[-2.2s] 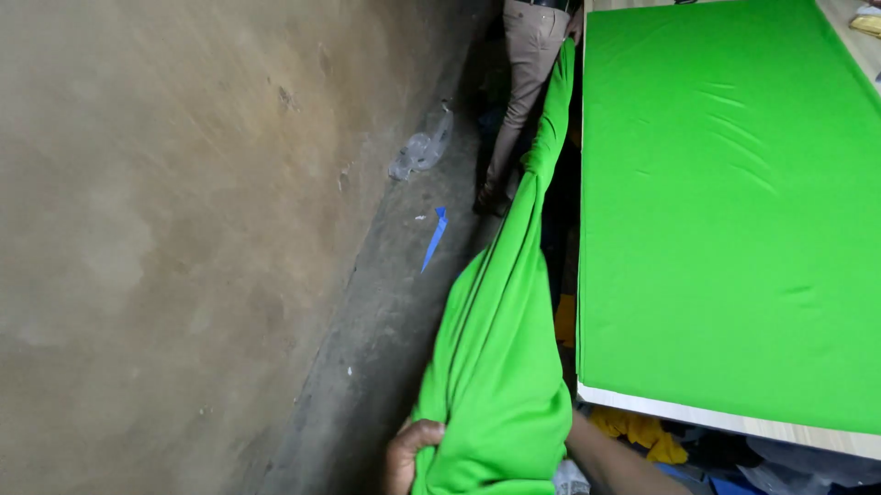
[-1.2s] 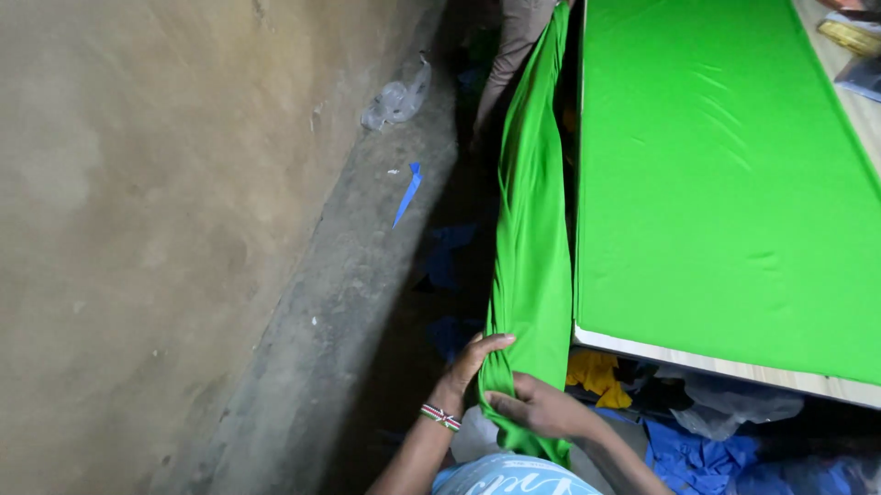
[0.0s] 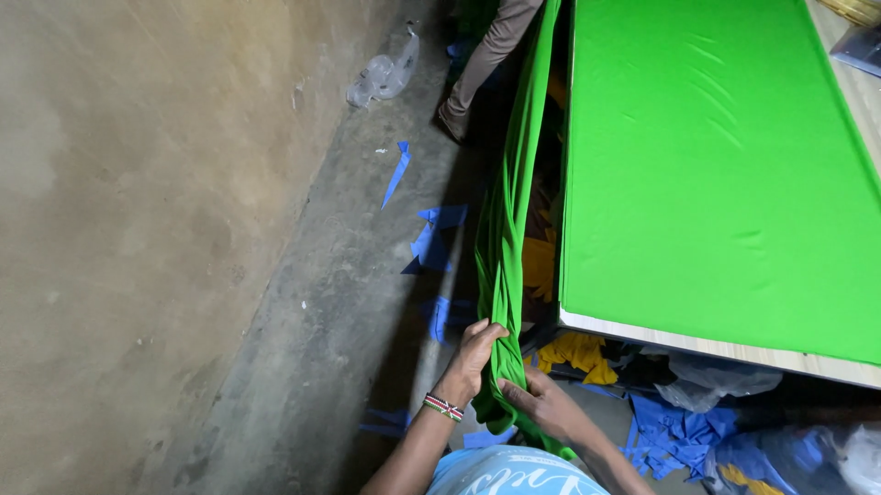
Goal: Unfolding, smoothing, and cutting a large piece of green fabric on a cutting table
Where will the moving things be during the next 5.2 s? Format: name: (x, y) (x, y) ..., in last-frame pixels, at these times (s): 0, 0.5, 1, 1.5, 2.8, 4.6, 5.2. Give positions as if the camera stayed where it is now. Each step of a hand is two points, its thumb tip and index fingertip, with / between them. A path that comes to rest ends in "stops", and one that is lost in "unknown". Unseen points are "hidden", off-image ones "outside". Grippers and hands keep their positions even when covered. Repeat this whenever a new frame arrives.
large green fabric piece: (509, 227) (510, 231) (508, 224) (510, 218) (507, 210) (622, 214) (556, 221)
left hand: (507, 334)/(491, 340) (504, 331)/(493, 335) (502, 331)/(485, 337) (501, 331)/(484, 336) (499, 320)/(490, 322) (324, 322)/(322, 307) (305, 345)/(291, 348)
right hand: (499, 383)/(498, 388) (496, 376)/(491, 382) (494, 377)/(493, 383) (495, 371)/(493, 379) (495, 363)/(492, 367) unknown

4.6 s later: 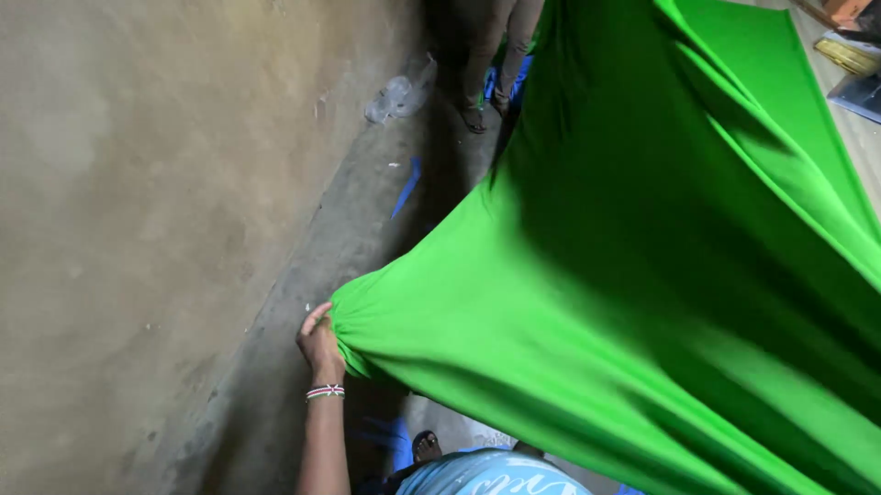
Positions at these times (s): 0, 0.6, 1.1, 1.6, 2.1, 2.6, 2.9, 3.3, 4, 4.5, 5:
large green fabric piece: (619, 234) (557, 239) (517, 235) (480, 198) (509, 213) (490, 226) (485, 202) (487, 203) (508, 217) (526, 188) (492, 194)
left hand: (327, 319)/(327, 304) (305, 342)/(292, 345) (168, 294)/(165, 304) (399, 283)/(431, 283) (418, 281)/(414, 273) (353, 298)/(356, 295) (448, 305)/(452, 318) (498, 289)/(496, 286) (503, 306)/(494, 299) (537, 296)/(540, 309) (475, 276)/(466, 274)

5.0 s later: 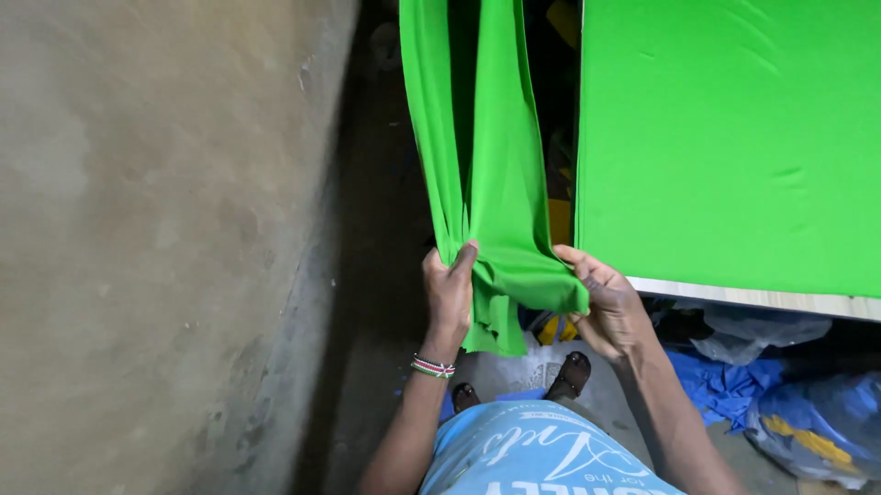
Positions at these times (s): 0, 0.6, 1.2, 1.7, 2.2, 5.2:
large green fabric piece: (482, 151) (493, 142) (496, 104) (505, 99) (494, 122) (484, 138)
left hand: (476, 243)/(467, 241) (474, 216)/(474, 213) (472, 165)/(471, 169) (504, 223)/(506, 224) (480, 246)/(483, 244) (243, 276)/(237, 273)
right hand: (580, 272)/(566, 263) (564, 260)/(562, 252) (532, 225)/(527, 214) (525, 244)/(520, 236) (491, 287)/(489, 280) (707, 282)/(706, 301)

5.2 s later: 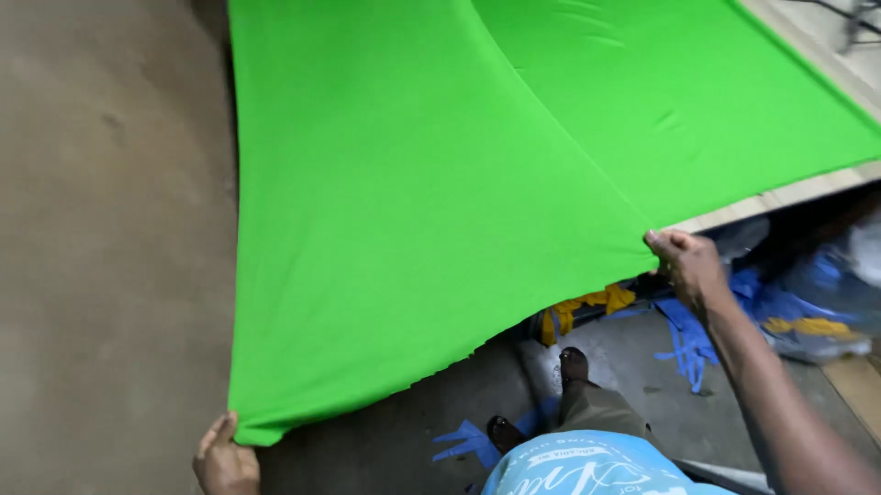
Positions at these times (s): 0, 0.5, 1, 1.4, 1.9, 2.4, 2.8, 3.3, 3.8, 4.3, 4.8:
large green fabric piece: (406, 193) (495, 108) (607, 76) (617, 71) (618, 73) (625, 85) (631, 81) (633, 93) (627, 89) (632, 98) (633, 100)
right hand: (648, 235)/(656, 251) (789, 157)/(792, 161) (856, 128)/(859, 136) (867, 133)/(876, 135) (875, 132)/(879, 132) (879, 139)/outside (879, 133)/outside outside outside outside outside

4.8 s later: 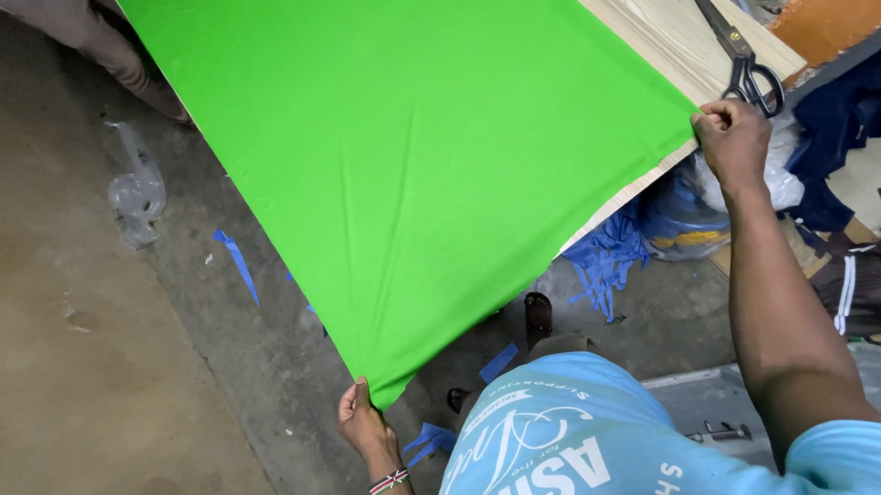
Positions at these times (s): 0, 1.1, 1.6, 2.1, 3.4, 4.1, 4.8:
large green fabric piece: (406, 138) (424, 155) (460, 186) (356, 166) stops
large black-handled tailor's scissors: (736, 45) (736, 45) hidden hidden (261, 460) (249, 439) (273, 425)
left hand: (360, 381)/(359, 383) (363, 380)/(361, 388) (358, 342)/(335, 320) (384, 335)/(390, 299) (361, 354)/(384, 325) (356, 367)/(384, 342) (353, 369)/(381, 339)
right hand: (698, 117)/(702, 112) (724, 108)/(716, 105) unknown

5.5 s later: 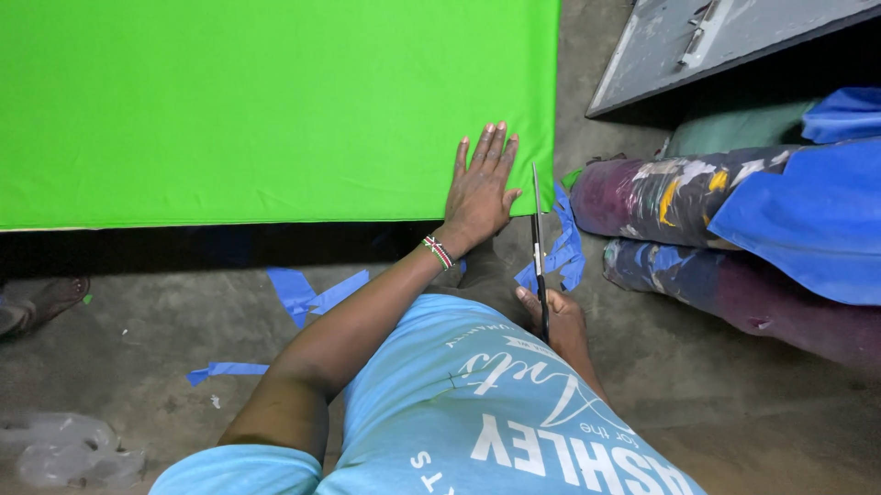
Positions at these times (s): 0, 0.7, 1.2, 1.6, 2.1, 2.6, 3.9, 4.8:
large black-handled tailor's scissors: (538, 261) (541, 238) (541, 219) (544, 211) (548, 182) (553, 155) (552, 68) (553, 3)
left hand: (520, 190)/(516, 139) (522, 191)/(517, 140) (520, 191)/(514, 141) (519, 208)/(530, 163) (510, 253)/(528, 188) (514, 248)/(519, 202) (514, 220)/(521, 209) (507, 218)/(522, 201)
right hand: (516, 293)/(531, 317) (525, 265)/(537, 292) (523, 244)/(536, 275) (529, 236)/(543, 263) (531, 213)/(542, 243) (535, 183)/(543, 216) (531, 103)/(542, 139) (535, 31)/(550, 67)

